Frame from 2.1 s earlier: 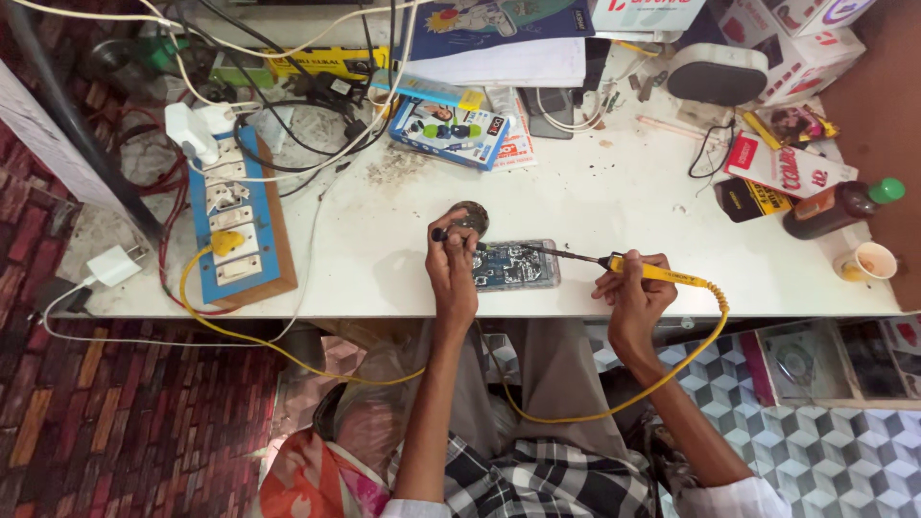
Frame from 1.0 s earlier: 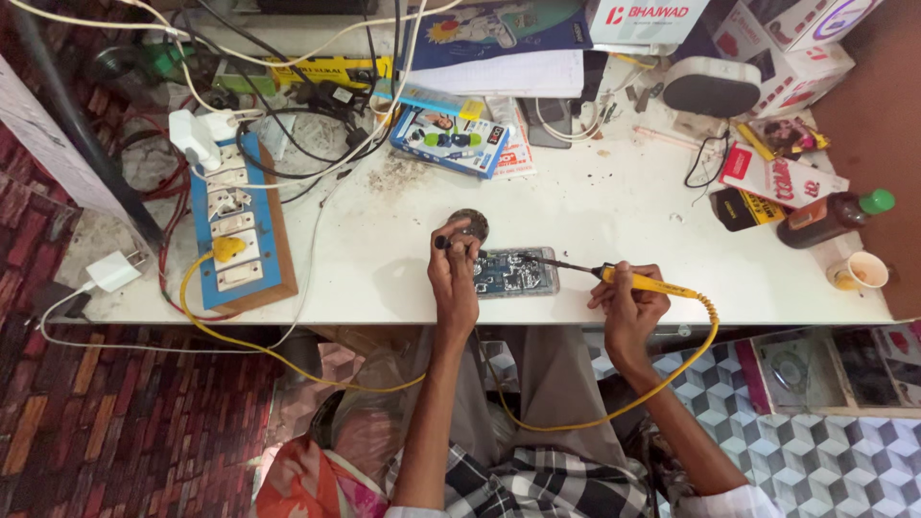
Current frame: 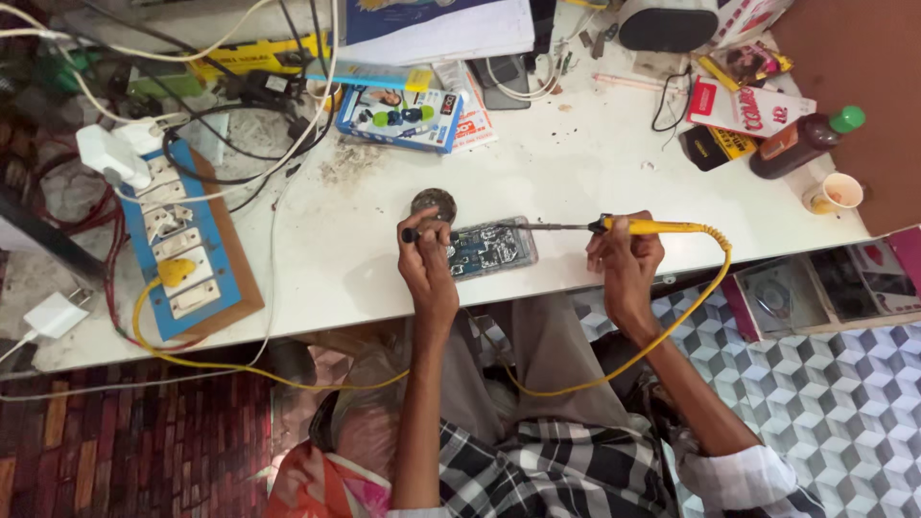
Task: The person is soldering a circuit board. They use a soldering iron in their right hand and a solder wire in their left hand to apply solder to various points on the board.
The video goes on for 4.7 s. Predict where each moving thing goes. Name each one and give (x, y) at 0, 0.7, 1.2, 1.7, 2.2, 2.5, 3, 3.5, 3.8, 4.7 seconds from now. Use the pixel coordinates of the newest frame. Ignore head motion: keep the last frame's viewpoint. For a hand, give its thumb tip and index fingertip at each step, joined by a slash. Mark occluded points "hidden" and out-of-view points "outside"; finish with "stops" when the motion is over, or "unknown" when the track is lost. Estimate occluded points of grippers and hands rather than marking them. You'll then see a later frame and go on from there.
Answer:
yellow soldering iron: (619, 226) (605, 240) (602, 239) (597, 234) (591, 236) (591, 235) (589, 236) (598, 231) (592, 234) (591, 232)
right hand: (618, 221)/(611, 235) (605, 233)/(600, 231) (607, 226)/(592, 237) (601, 219)/(589, 234) (591, 216)/(582, 233) (594, 216)/(584, 234) (588, 216)/(580, 234) (601, 212)/(592, 235) (590, 212)/(585, 233) (587, 209)/(583, 231)

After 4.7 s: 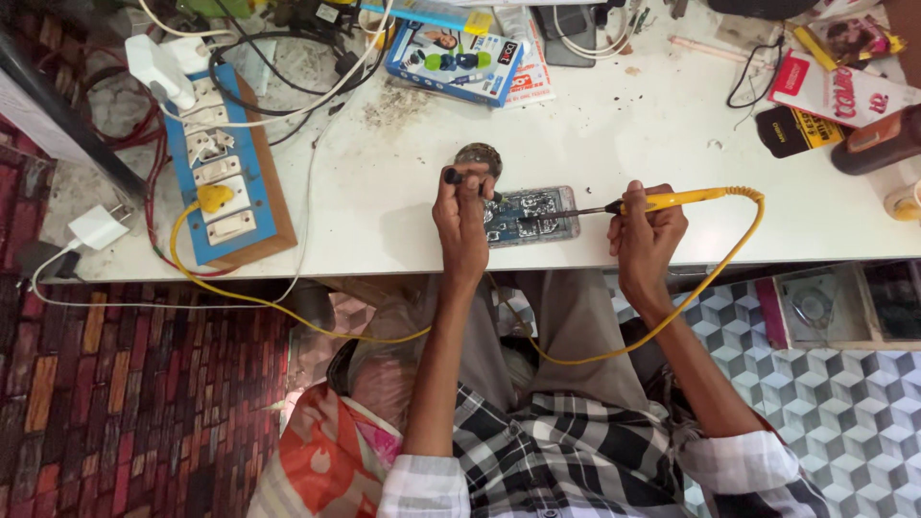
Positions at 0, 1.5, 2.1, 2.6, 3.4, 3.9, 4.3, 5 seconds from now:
yellow soldering iron: (636, 204) (641, 200) (621, 204) stops
thin black hand tool: (466, 183) (435, 194) (443, 192) (444, 187) (445, 190) stops
left hand: (472, 176)/(483, 168) (425, 180)/(444, 178) (440, 183)/(458, 184) (441, 184)/(462, 184) (443, 183)/(463, 183) (445, 183)/(463, 183) stops
right hand: (636, 179)/(628, 203) (642, 185)/(632, 195) (627, 192)/(619, 199) (623, 199)/(621, 203) (621, 198)/(619, 204) (621, 197)/(617, 202) (623, 194)/(619, 199) (613, 197)/(611, 204)

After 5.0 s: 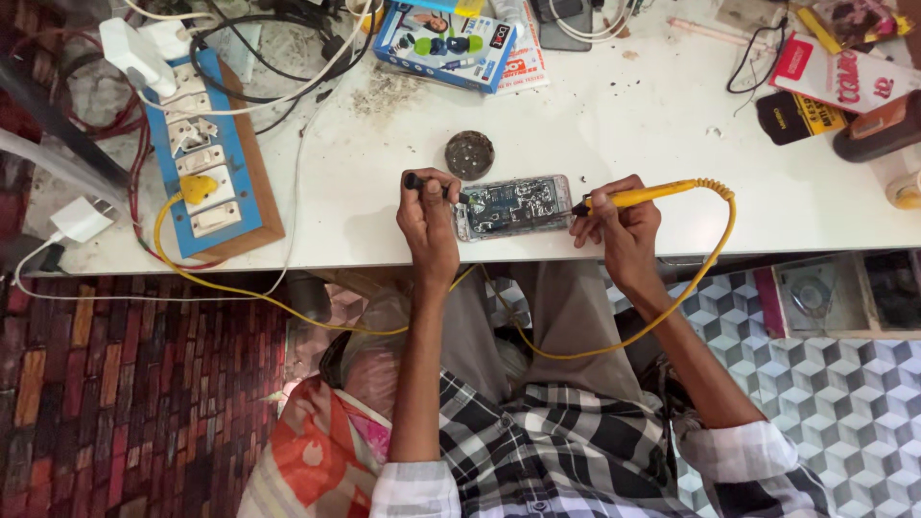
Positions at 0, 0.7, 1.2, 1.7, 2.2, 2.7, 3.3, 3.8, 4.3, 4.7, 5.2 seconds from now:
yellow soldering iron: (604, 203) (600, 201) (599, 202) (601, 200) (598, 200) (598, 198) (603, 195) (597, 198) (600, 201) (617, 203) (649, 201)
right hand: (600, 193)/(599, 198) (599, 189)/(596, 196) (600, 187)/(599, 197) (605, 183)/(602, 197) (602, 184)/(598, 195) (600, 183)/(595, 198) (603, 180)/(598, 191) (598, 186)/(593, 193) (602, 189)/(595, 198) (616, 188)/(607, 196) (654, 191)/(648, 187)

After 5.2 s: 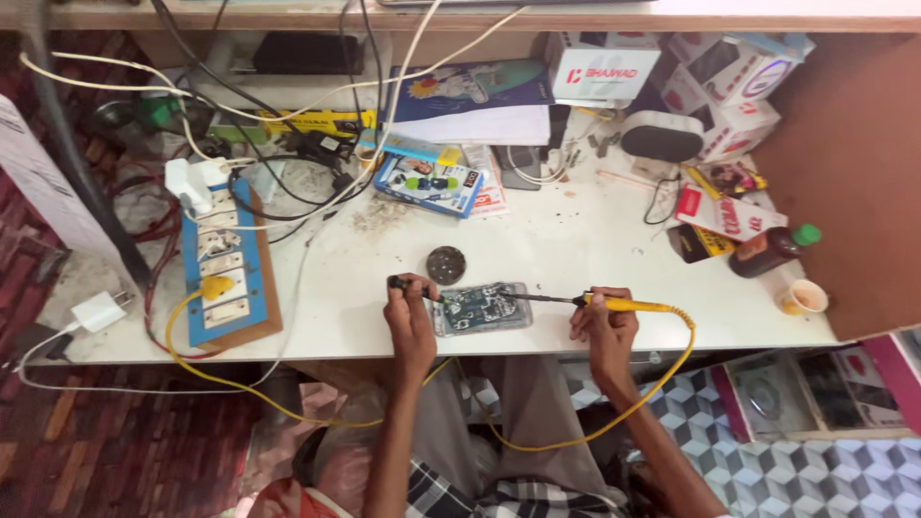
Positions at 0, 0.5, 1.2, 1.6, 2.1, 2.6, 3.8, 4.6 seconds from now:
yellow soldering iron: (596, 302) (582, 304) (580, 305) (581, 304) (584, 305) (580, 301) stops
thin black hand tool: (412, 288) (423, 295) (420, 290) (429, 289) (439, 277) (436, 276) (438, 295) (449, 287)
left hand: (417, 281)/(426, 285) (424, 292)/(437, 294) (422, 281)/(436, 286) (431, 285)/(441, 293) (445, 272)/(455, 279) (440, 273)/(452, 276) (437, 289)/(449, 288) (448, 281)/(460, 285)
right hand: (598, 293)/(594, 291) (579, 297)/(582, 302) (577, 294)/(576, 297) (579, 297)/(580, 300) (584, 294)/(587, 300) (578, 295)/(576, 297) stops

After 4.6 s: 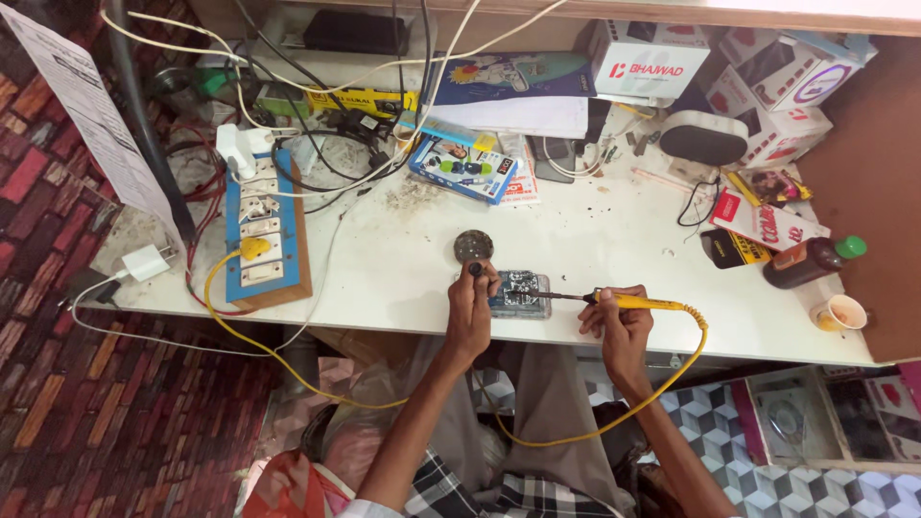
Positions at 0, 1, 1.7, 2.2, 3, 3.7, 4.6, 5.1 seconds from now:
yellow soldering iron: (607, 299) (615, 303) (605, 309) (598, 300) (592, 268) (596, 274) (590, 291) (632, 320)
left hand: (482, 269)/(493, 275) (479, 276)/(487, 272) (475, 271)/(488, 282) (470, 270)/(483, 276) (474, 275)/(484, 277) (473, 269)/(480, 268) (474, 269)/(478, 256) (469, 269)/(478, 272)
right hand: (608, 290)/(608, 297) (604, 290)/(604, 300) (599, 298)/(593, 309) (586, 284)/(593, 294) (571, 256)/(580, 277) (585, 259)/(581, 279) (578, 274)/(578, 295) (638, 302)/(630, 311)

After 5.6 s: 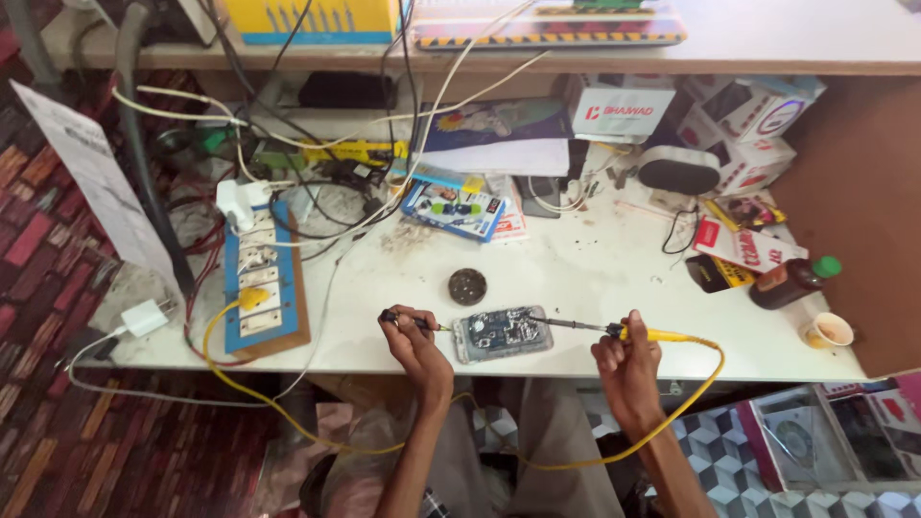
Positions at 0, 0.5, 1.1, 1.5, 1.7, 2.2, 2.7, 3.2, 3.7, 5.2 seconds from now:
yellow soldering iron: (625, 332) (618, 341) (606, 332) (606, 338) (608, 340) (608, 328) (607, 330) (611, 332) (608, 331) (599, 317)
thin black hand tool: (414, 322) (444, 299) (450, 301) (463, 291) (468, 287) (472, 289) stops
phone circuit board: (501, 331) (501, 331) (512, 324) (513, 322) (516, 321) stops
left hand: (400, 315)/(414, 318) (443, 294)/(452, 297) (449, 295)/(460, 296) (462, 284)/(472, 283) (471, 281)/(478, 281) (470, 283)/(484, 286) (474, 280)/(491, 283) (480, 281)/(495, 284) (485, 285)/(496, 288) (479, 282)/(490, 294)
right hand: (637, 317)/(623, 329) (624, 322)/(621, 342) (606, 318)/(604, 329) (606, 324)/(606, 334) (607, 326)/(610, 337) (612, 310)/(610, 329) (610, 315)/(609, 331) (616, 316)/(615, 332) (614, 315)/(611, 331) (592, 298)/(596, 313)

